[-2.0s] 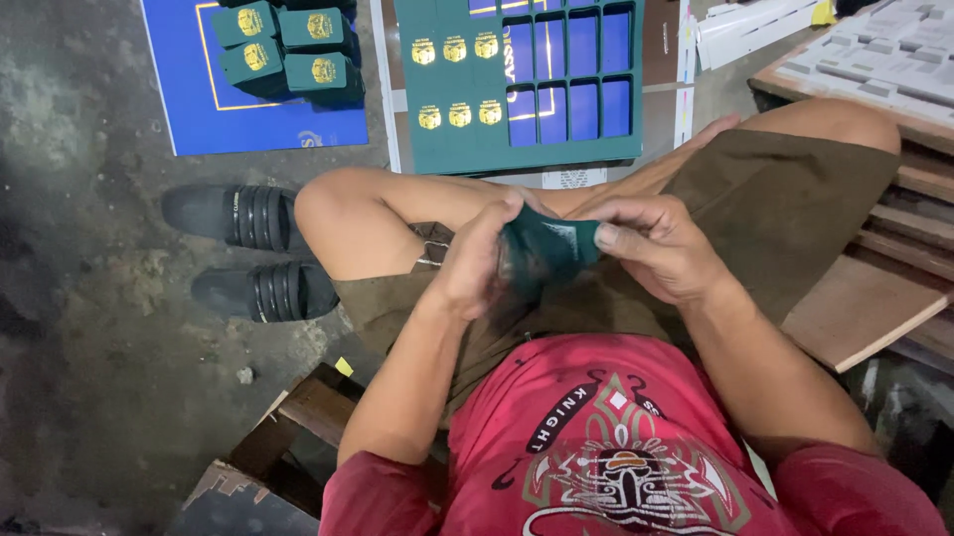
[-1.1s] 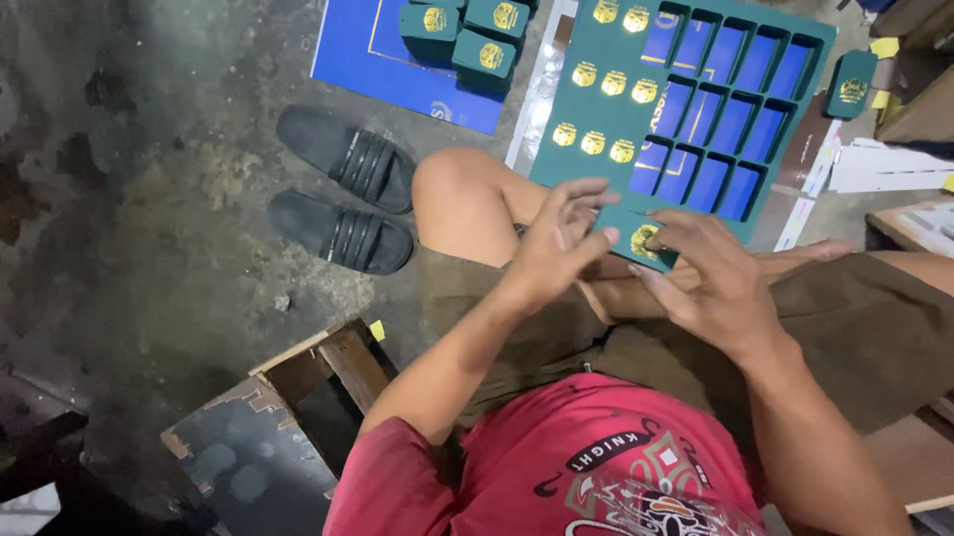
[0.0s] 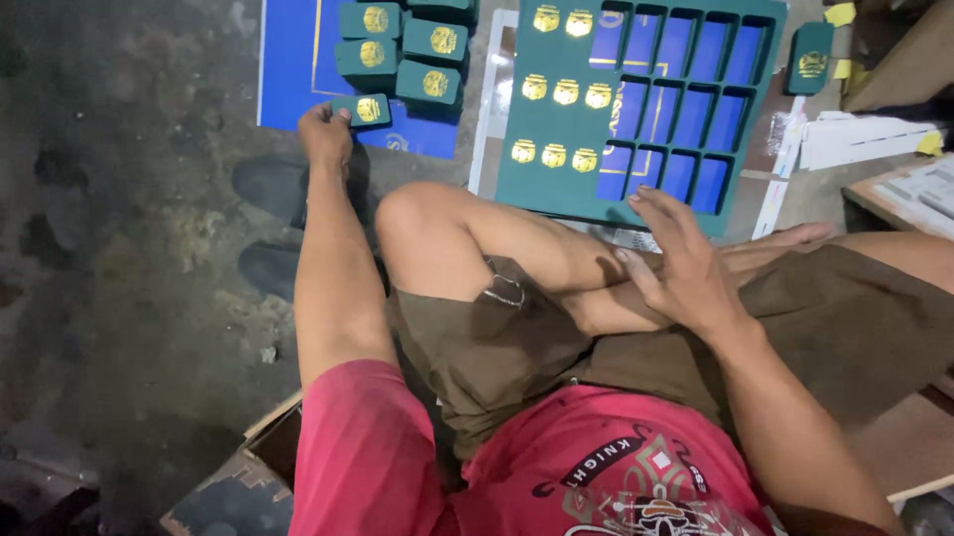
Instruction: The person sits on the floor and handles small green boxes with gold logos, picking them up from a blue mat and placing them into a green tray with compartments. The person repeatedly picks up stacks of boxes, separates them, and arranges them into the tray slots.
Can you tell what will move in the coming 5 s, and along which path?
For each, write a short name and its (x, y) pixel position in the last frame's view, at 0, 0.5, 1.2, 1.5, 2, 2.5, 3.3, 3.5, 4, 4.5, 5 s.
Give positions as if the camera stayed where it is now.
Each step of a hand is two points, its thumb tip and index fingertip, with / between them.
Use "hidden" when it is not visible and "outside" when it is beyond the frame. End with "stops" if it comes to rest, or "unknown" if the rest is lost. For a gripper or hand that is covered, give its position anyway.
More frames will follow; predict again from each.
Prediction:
stack of green tags with gold logo: (362, 110) (379, 106) (391, 114) stops
left hand: (348, 108)/(340, 103) (359, 109)/(346, 100) (351, 111)/(338, 113) (444, 116)/(426, 111) (585, 92)/(592, 70) (578, 85)/(593, 58) (583, 90)/(602, 53) (586, 90)/(602, 52) (545, 87)/(550, 91) (593, 76)/(583, 66) (580, 61)/(543, 39)
right hand: (627, 250)/(631, 199) (628, 244)/(634, 191) (671, 216)/(681, 175) (713, 198)/(719, 166) (612, 112)/(633, 90) (626, 79)/(627, 84) (644, 94)/(656, 89) (646, 84)/(642, 75) (636, 100)/(642, 80) (632, 116)/(645, 96) (641, 89)/(646, 84)

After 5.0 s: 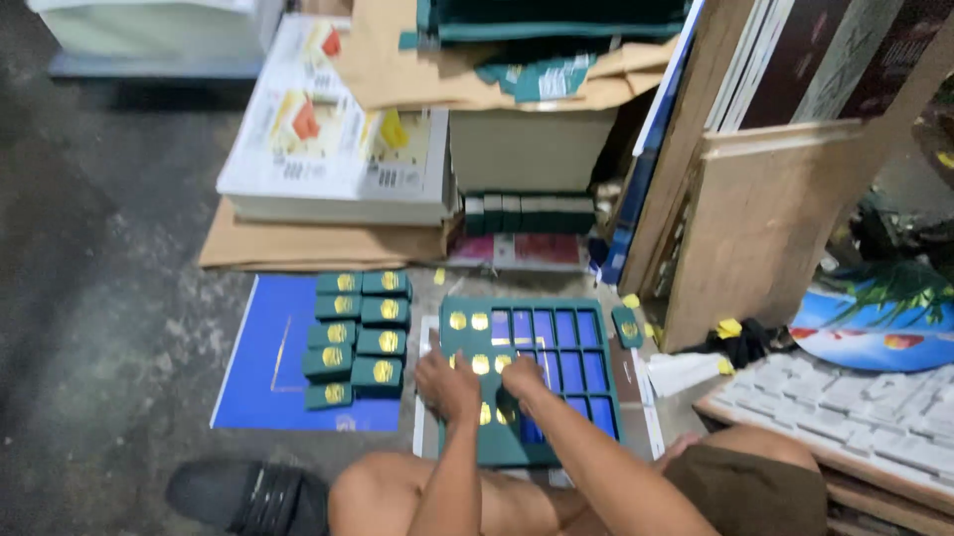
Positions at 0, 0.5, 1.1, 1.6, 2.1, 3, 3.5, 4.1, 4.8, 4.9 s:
left hand: (463, 354)/(437, 341) (448, 356)/(443, 353) (486, 347)/(445, 327) (482, 349)/(444, 331) (478, 345)/(441, 328) (460, 345)/(433, 326) (445, 352)/(427, 329) (490, 359)/(470, 359) (486, 346)/(470, 350) (488, 347)/(475, 350)
right hand: (507, 374)/(510, 371) (501, 361)/(504, 365) (503, 359)/(502, 370) (505, 357)/(510, 363) (501, 352)/(502, 355) (493, 338)/(501, 346) (493, 348)/(487, 353) (494, 344)/(493, 357) (494, 323)/(502, 337) (496, 330)/(504, 344)

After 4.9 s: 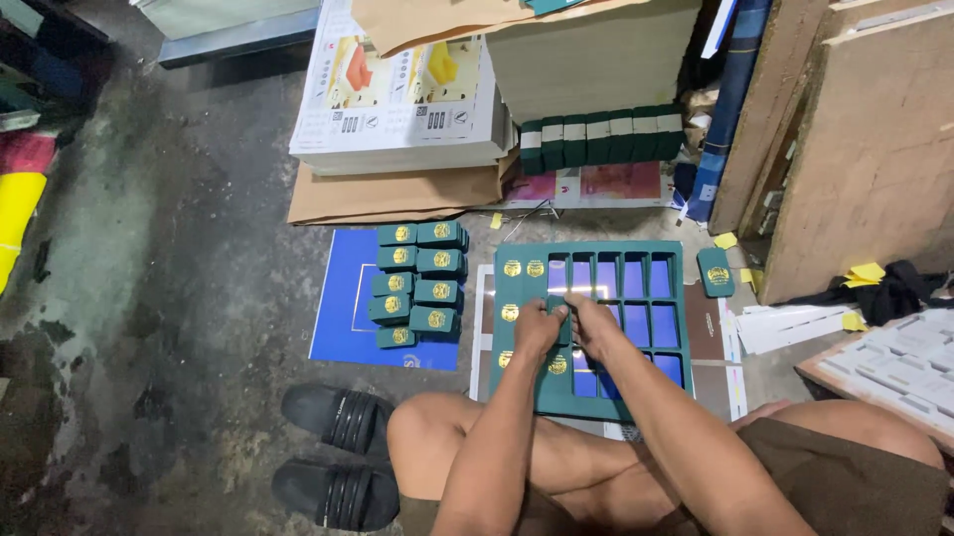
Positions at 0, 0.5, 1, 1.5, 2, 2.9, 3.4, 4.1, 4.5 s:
stack of green tags with gold logo: (559, 322) (555, 323) (557, 333) (572, 333) (624, 416) (612, 445) (620, 447) (629, 459) (636, 469)
left hand: (564, 307)/(553, 309) (561, 309)/(542, 307) (558, 302)/(532, 306) (567, 304)/(540, 307) (641, 444)/(580, 367) (582, 405)/(588, 390) (580, 398)/(594, 416) (582, 407)/(610, 448) (615, 425)/(615, 466)
right hand: (566, 292)/(575, 307) (565, 295)/(565, 309) (547, 303)/(555, 309) (570, 350)/(579, 322) (623, 428)/(635, 361) (616, 468)/(607, 434) (633, 463)/(625, 448) (664, 461)/(664, 477) (666, 467)/(661, 468)

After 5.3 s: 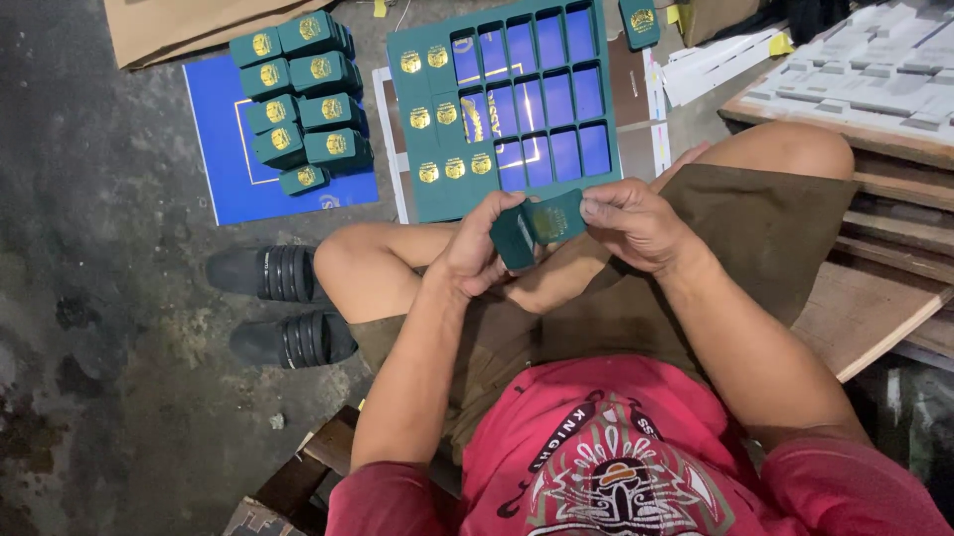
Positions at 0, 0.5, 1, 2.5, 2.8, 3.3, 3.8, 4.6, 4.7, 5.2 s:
stack of green tags with gold logo: (540, 226) (537, 236) (531, 226) (517, 249) (514, 252) (515, 255) stops
left hand: (518, 189)/(522, 217) (519, 253)/(523, 217) (505, 191)/(506, 196) (506, 215)/(521, 219) (512, 209)/(518, 219) (510, 215)/(507, 230) (511, 220)/(523, 229) (512, 222)/(522, 231) (514, 222)/(517, 234) (511, 222)/(525, 230)
right hand: (589, 208)/(577, 208) (567, 231)/(538, 218) (544, 240)/(535, 206) (572, 227)/(563, 226) (574, 230)/(565, 229) stops

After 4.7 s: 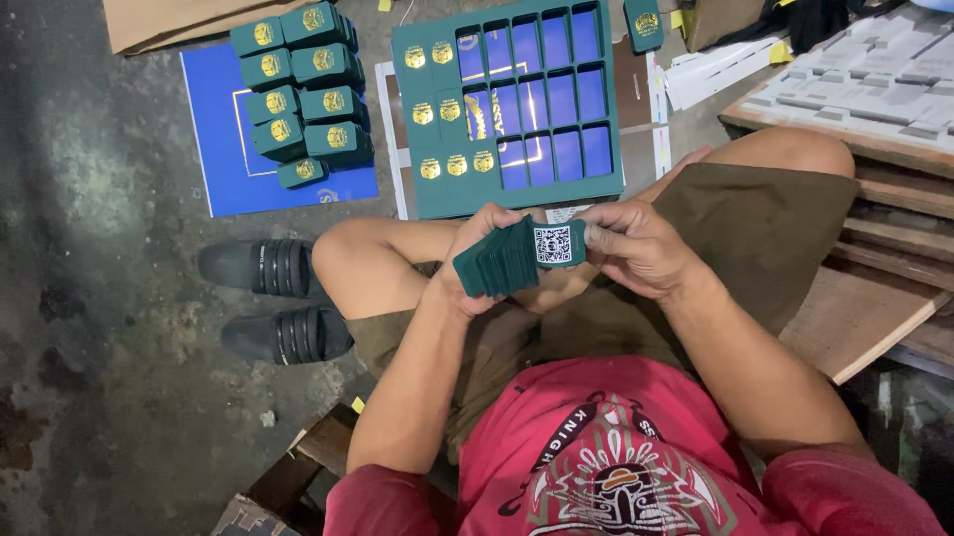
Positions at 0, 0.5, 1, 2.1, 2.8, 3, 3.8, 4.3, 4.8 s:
stack of green tags with gold logo: (522, 253) (522, 253) (524, 248) (480, 223) (289, 178) (306, 174) (314, 173) (302, 156) (302, 156)
left hand: (517, 216)/(521, 228) (515, 215)/(528, 224) (520, 233)/(531, 222) (458, 216)/(462, 220) (267, 187)/(274, 188) (280, 178)/(284, 177) (285, 179)/(294, 183) (416, 157)/(409, 115) (455, 170)/(440, 176)
right hand: (582, 232)/(569, 230) (583, 228)/(568, 229) (582, 223)/(564, 219) (488, 242)/(474, 215) (513, 208)/(501, 156) (513, 207)/(500, 156) (519, 207)/(506, 160) (520, 170)/(521, 152) (515, 176)/(505, 172)

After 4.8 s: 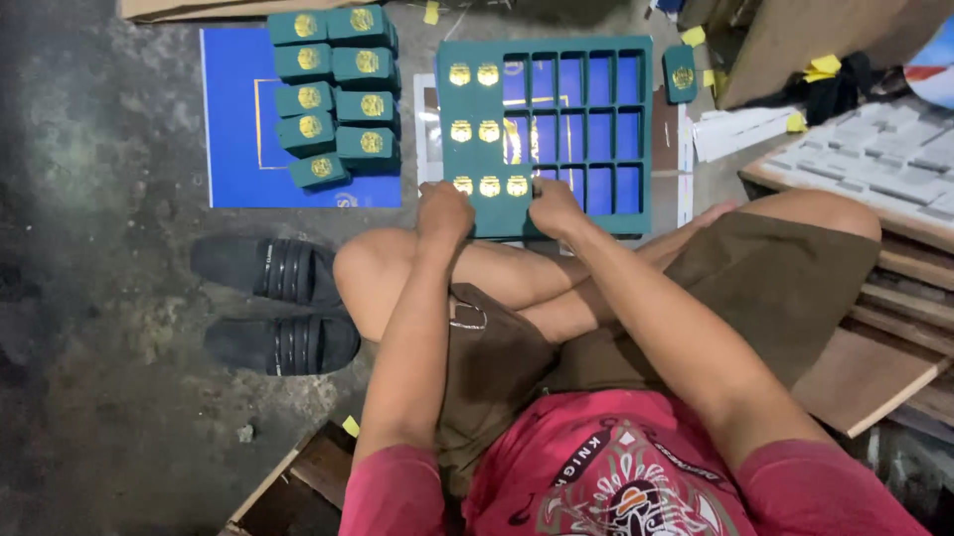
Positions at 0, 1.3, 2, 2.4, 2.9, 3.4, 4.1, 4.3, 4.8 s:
stack of green tags with gold logo: (517, 191) hidden hidden hidden (492, 200) (503, 196) (501, 189) stops
left hand: (465, 193)/(448, 197) (509, 218)/(474, 141) (496, 198)/(466, 122) (495, 200)/(448, 124) (509, 238)/(466, 150) (508, 232)/(463, 143) (496, 182)/(480, 198) (509, 182)/(488, 208) (509, 174)/(483, 196)
right hand: (532, 205)/(521, 200) (506, 171)/(512, 175) (486, 155)/(515, 162) (488, 138)/(486, 150) (503, 184)/(500, 193) (509, 166)/(507, 173) (499, 158)/(502, 174) (506, 160)/(510, 181) (516, 149)/(513, 176)

